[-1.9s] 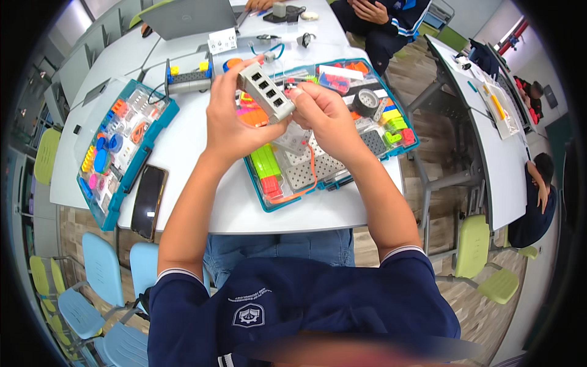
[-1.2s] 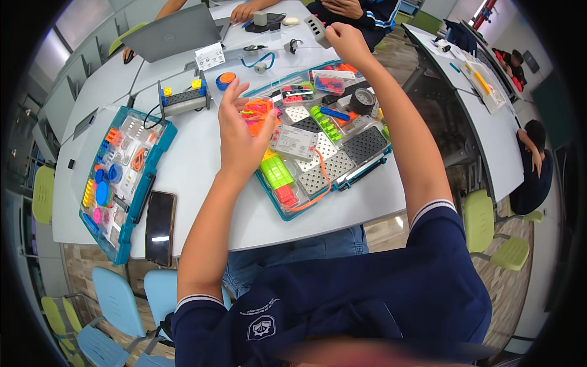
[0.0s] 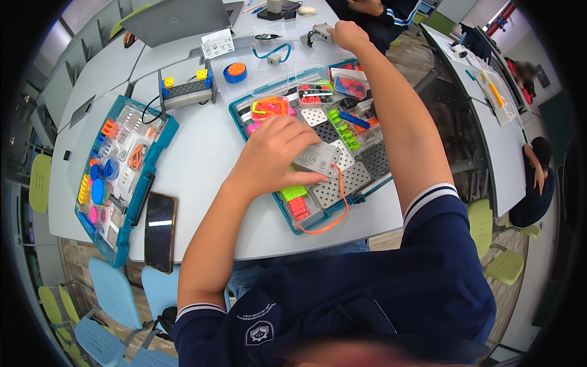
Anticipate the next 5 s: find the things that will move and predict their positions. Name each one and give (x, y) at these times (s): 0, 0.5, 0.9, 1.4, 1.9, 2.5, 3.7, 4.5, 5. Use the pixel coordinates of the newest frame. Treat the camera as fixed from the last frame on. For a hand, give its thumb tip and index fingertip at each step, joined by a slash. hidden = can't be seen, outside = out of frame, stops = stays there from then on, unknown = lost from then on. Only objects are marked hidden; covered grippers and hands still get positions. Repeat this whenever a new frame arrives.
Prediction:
gray motor with orange cable: (317, 158) (317, 153) (317, 152) (317, 148) (317, 145) (314, 139) (311, 143) (276, 8) (280, 28)
left hand: (320, 175)/(315, 143) (319, 174)/(313, 139) (319, 172)/(313, 139) (317, 167)/(314, 136) (312, 156)/(305, 135) (306, 154)/(302, 99) (323, 160)/(274, 88) (287, 109)/(253, 83) (298, 120)/(287, 95)
right hand: (335, 31)/(336, 31) (342, 35)/(332, 33) (346, 38)/(330, 31) (330, 37)/(326, 25) (311, 123)/(301, 113) (318, 115)/(317, 107) (323, 111)/(317, 125) (279, 20)/(297, 22) (275, 31)/(294, 25)

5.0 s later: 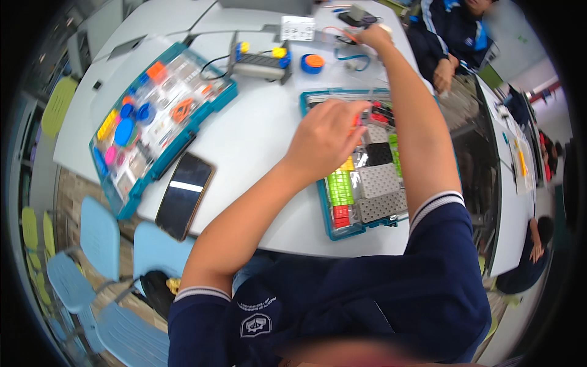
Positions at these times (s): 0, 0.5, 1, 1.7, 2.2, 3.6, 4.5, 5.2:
gray pliers with blue handles: (100, 161) (100, 161) (109, 135) (146, 63) (391, 77) (439, 100) (430, 103) (418, 101)
left hand: (364, 132)/(366, 107) (369, 120)/(373, 105) (108, 139)/(101, 150) (145, 66)/(146, 63) (392, 101)/(378, 87) (437, 359)/(449, 351) (451, 226)/(463, 203) (428, 93)/(412, 88)
right hand: (349, 36)/(367, 36) (359, 38)/(367, 25) (386, 170)/(387, 151) unknown

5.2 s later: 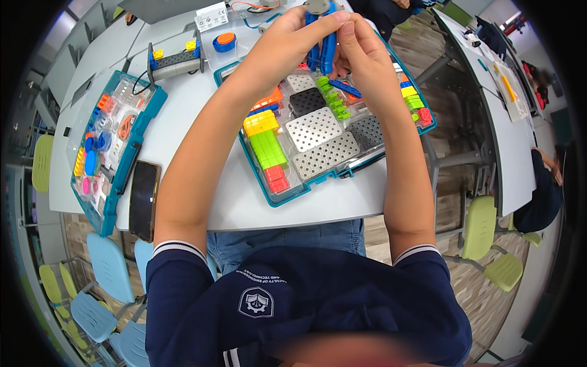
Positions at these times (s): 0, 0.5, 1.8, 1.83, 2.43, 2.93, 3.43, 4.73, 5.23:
gray controller hub with ports: hidden hidden (330, 10) (330, 10) (330, 10) (330, 10) (330, 10) (322, 7) (308, 17)
gray pliers with blue handles: (321, 29) (309, 32) (211, 24) (204, 24) (187, 38) (265, 14) (418, 20) (399, 25) (392, 35)
left hand: (331, 17)/(326, 23) (296, 3)/(304, 8) outside outside outside outside (322, 0)/outside (326, 16)/outside outside
right hand: (336, 24)/(320, 23) (322, 47)/(314, 20) (332, 40)/(333, 32) (332, 36)/(332, 28) (314, 16)/(317, 13) outside (423, 22)/(388, 24) (385, 30)/(369, 26) (363, 51)/(364, 50)

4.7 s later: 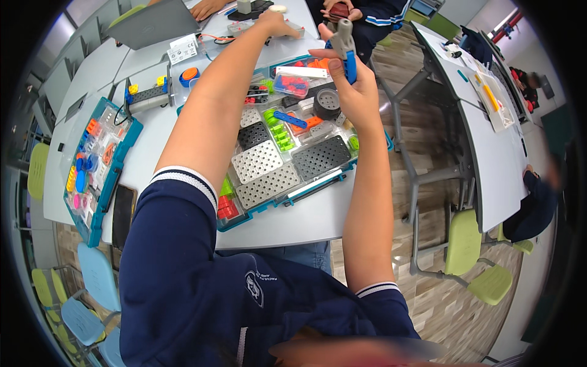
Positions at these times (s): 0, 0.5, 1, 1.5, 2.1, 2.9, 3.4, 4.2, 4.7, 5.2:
gray controller hub with ports: (293, 30) (268, 45) (204, 97) (203, 97) (212, 104) (222, 117) (224, 117) (238, 123) (236, 134) (237, 135)
gray pliers with blue handles: (345, 48) (332, 60) (301, 90) (290, 68) (282, 105) (269, 94) (277, 80) (286, 87) (293, 96) (298, 94)
left hand: (296, 39)/(276, 22) (262, 10)/outside (226, 126)/(165, 74) (218, 121)/(170, 83) (224, 131)/(172, 89) (221, 139)/(185, 97) (214, 132)/(201, 100) (222, 132)/(213, 114) (230, 140)/(219, 120) (228, 139)/(219, 121)
right hand: (327, 56)/(314, 52) (303, 81)/(304, 80) (277, 113)/(269, 97) (273, 88)/(286, 82) (250, 131)/(262, 96) (252, 115)/(264, 85) (273, 95)/(281, 56) (287, 93)/(289, 73) (300, 101)/(294, 83) (313, 98)/(302, 79)

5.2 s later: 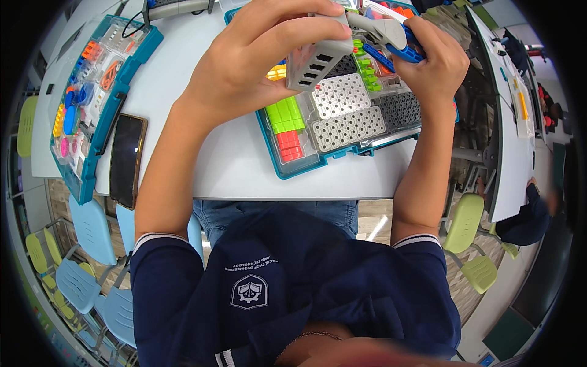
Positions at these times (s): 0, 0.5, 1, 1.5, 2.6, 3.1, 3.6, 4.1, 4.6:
gray controller hub with ports: (318, 57) (258, 28) (201, 14) (207, 14) (231, 13) (246, 21) (248, 22) (248, 23) (265, 62)
gray pliers with blue handles: (391, 35) (429, 36) (386, 24) (339, 12) outside (338, 0) (345, 1) outside outside
left hand: (309, 59)/(328, 31) (281, 63)/outside (132, 7)/outside outside outside outside outside outside (257, 12)/(284, 31)
right hand: (402, 45)/(404, 22) (422, 37)/(431, 27) (391, 34)/(395, 17) (361, 25)/outside (383, 9)/outside (376, 10)/outside (377, 13)/outside (376, 14)/outside outside

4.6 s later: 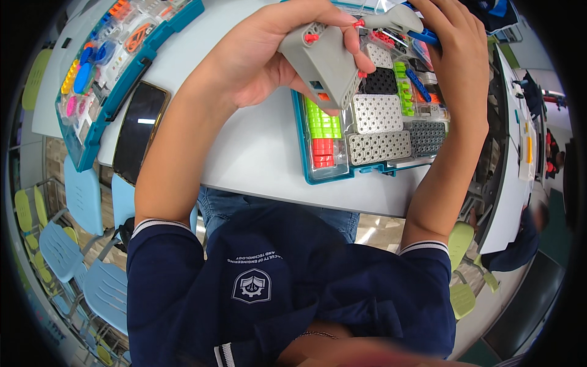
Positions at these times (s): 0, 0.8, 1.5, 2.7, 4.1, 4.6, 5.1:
gray controller hub with ports: (323, 64) (334, 81) (322, 34) (327, 14) outside (325, 2) (325, 15)
gray pliers with blue handles: (401, 20) (403, 29) (428, 28) (391, 34) (402, 25) (396, 32) (409, 39)
left hand: (332, 12)/(347, 38) (360, 27)/(362, 55) outside/(336, 14) (341, 7)/outside (330, 25)/outside (329, 22)/outside (325, 29)/outside
right hand: (431, 26)/outside (429, 24)/outside (450, 42)/(433, 9) (385, 48)/(413, 21) (395, 53)/(422, 34) (400, 57)/(420, 35) (404, 60)/(435, 52)

